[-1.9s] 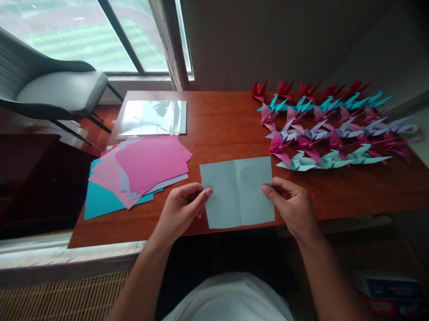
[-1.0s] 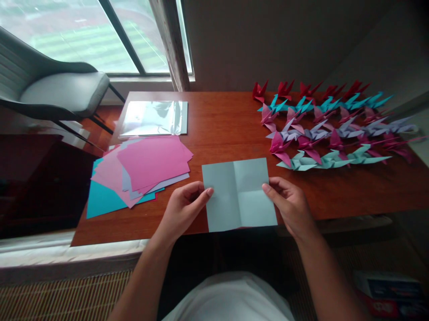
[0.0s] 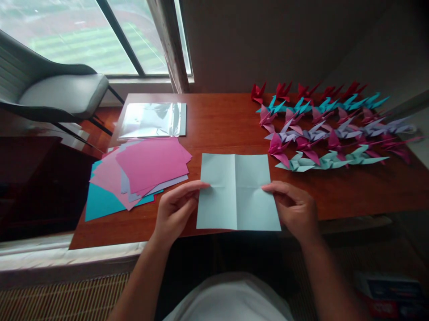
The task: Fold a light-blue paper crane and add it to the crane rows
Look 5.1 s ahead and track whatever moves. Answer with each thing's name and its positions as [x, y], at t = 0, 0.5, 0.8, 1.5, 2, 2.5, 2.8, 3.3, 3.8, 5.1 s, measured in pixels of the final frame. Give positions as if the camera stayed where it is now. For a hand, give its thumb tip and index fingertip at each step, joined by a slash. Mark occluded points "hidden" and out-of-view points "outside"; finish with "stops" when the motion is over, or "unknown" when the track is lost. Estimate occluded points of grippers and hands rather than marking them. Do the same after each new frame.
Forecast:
light-blue square origami paper: [237, 189] [239, 194] [240, 194] [234, 212] [230, 191] [238, 194] [237, 197] [239, 201] [240, 206] [234, 194]
left hand: [201, 195]/[207, 186] [208, 199]/[210, 192] [206, 198]/[211, 195] [205, 190]/[207, 175] [204, 184]/[196, 165] [199, 206]/[207, 188] [200, 202]/[209, 191] [198, 201]/[209, 198] [200, 203]/[208, 196] [217, 228]/[210, 173]
right hand: [265, 197]/[261, 191] [271, 196]/[265, 195] [271, 200]/[267, 199] [265, 209]/[263, 204] [259, 206]/[256, 188] [269, 202]/[262, 192] [273, 201]/[267, 190] [275, 200]/[272, 185] [277, 202]/[272, 195] [274, 198]/[272, 200]

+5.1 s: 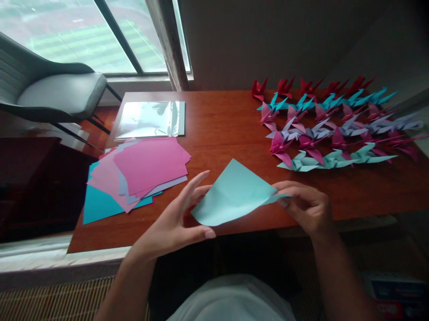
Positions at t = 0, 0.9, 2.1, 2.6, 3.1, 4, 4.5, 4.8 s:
light-blue square origami paper: [235, 196] [239, 205] [237, 212] [237, 211] [235, 206] [224, 177] [221, 171] [220, 172]
left hand: [217, 232]/[209, 174] [231, 202]/[222, 207] [233, 200]/[229, 211] [232, 200]/[226, 212] [230, 196]/[223, 208] [211, 176]/[210, 170] [240, 193]/[233, 169] [240, 194]/[232, 169]
right hand: [276, 200]/[274, 202] [245, 192]/[245, 187] [244, 196]/[244, 202] [244, 195]/[243, 201] [245, 189]/[244, 195] [232, 164]/[232, 169] [232, 159]/[230, 163] [231, 159]/[231, 164]

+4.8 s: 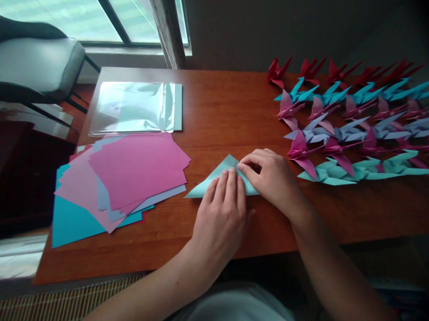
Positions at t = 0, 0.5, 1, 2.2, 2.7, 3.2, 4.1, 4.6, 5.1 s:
left hand: [250, 208]/[241, 177] [250, 207]/[241, 175] [250, 210]/[240, 176] [273, 249]/[249, 194] [274, 255]/[255, 196] [273, 249]/[246, 191] [272, 248]/[246, 191] [269, 252]/[245, 194] [235, 250]/[212, 199]
right hand: [240, 163]/[240, 170] [237, 161]/[239, 164] [232, 156]/[237, 159] [232, 155]/[237, 159] [232, 156]/[235, 159] [247, 181]/[244, 163] [280, 199]/[267, 185] [267, 213]/[248, 194] [264, 212]/[246, 194]

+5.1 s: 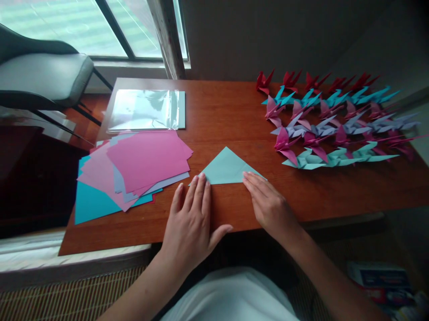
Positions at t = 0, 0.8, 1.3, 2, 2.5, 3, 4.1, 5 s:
light-blue square origami paper: [227, 169] [225, 171] [226, 170] [226, 172] [230, 197] [234, 196] [227, 182] [238, 190]
left hand: [231, 225]/[211, 183] [235, 228]/[223, 191] [243, 228]/[226, 189] [214, 221]/[198, 192] [212, 228]/[204, 201] [212, 219]/[224, 205] [231, 195]/[226, 185] [206, 191]/[204, 198]
right hand: [255, 194]/[240, 180] [232, 204]/[228, 183] [254, 209]/[257, 181] [256, 206]/[259, 182] [251, 191]/[255, 174] [257, 194]/[259, 196] [236, 198]/[243, 172] [268, 188]/[268, 193]

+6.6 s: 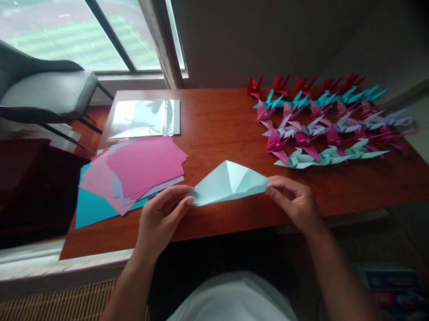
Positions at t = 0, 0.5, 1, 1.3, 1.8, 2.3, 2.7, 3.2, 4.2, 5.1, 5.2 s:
light-blue square origami paper: [228, 185] [231, 224] [230, 207] [231, 211] [233, 200] [236, 201] [240, 216] [239, 223] [239, 224] [248, 212] [248, 212]
left hand: [193, 195]/[192, 191] [210, 196]/[215, 186] [223, 192]/[221, 185] [223, 190]/[223, 181] [231, 197]/[235, 194] [239, 212]/[235, 207] [238, 216]/[237, 224] [244, 205]/[239, 210] [242, 201]/[238, 209] [227, 213]/[220, 226] [227, 214]/[220, 225]
right hand: [267, 190]/[265, 191] [269, 210]/[265, 211] [269, 212]/[252, 211] [265, 220]/[257, 220] [259, 202]/[260, 206] [255, 199]/[262, 207] [252, 208]/[247, 203] [249, 209]/[247, 213] [245, 205]/[246, 211] [254, 193]/[256, 200] [254, 194]/[256, 201]

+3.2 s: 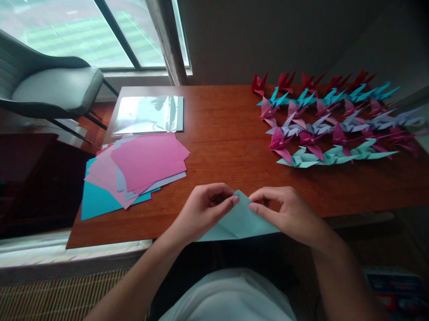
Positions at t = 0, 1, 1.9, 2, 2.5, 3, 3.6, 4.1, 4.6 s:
light-blue square origami paper: [239, 220] [239, 221] [248, 209] [248, 209] [248, 210] [236, 219] [226, 204] [232, 208] [248, 192]
left hand: [244, 202]/[240, 207] [242, 198]/[238, 206] [227, 210]/[220, 222] [227, 210]/[220, 221] [227, 211]/[219, 223] [240, 200]/[234, 207] [229, 184]/[215, 196] [235, 190]/[223, 202] [222, 201]/[215, 212]
right hand: [250, 206]/[247, 210] [246, 202]/[246, 208] [255, 191]/[257, 198] [255, 191]/[257, 199] [256, 191]/[257, 199] [246, 202]/[248, 208] [253, 195]/[254, 202] [243, 192]/[241, 196] [258, 178]/[257, 182]

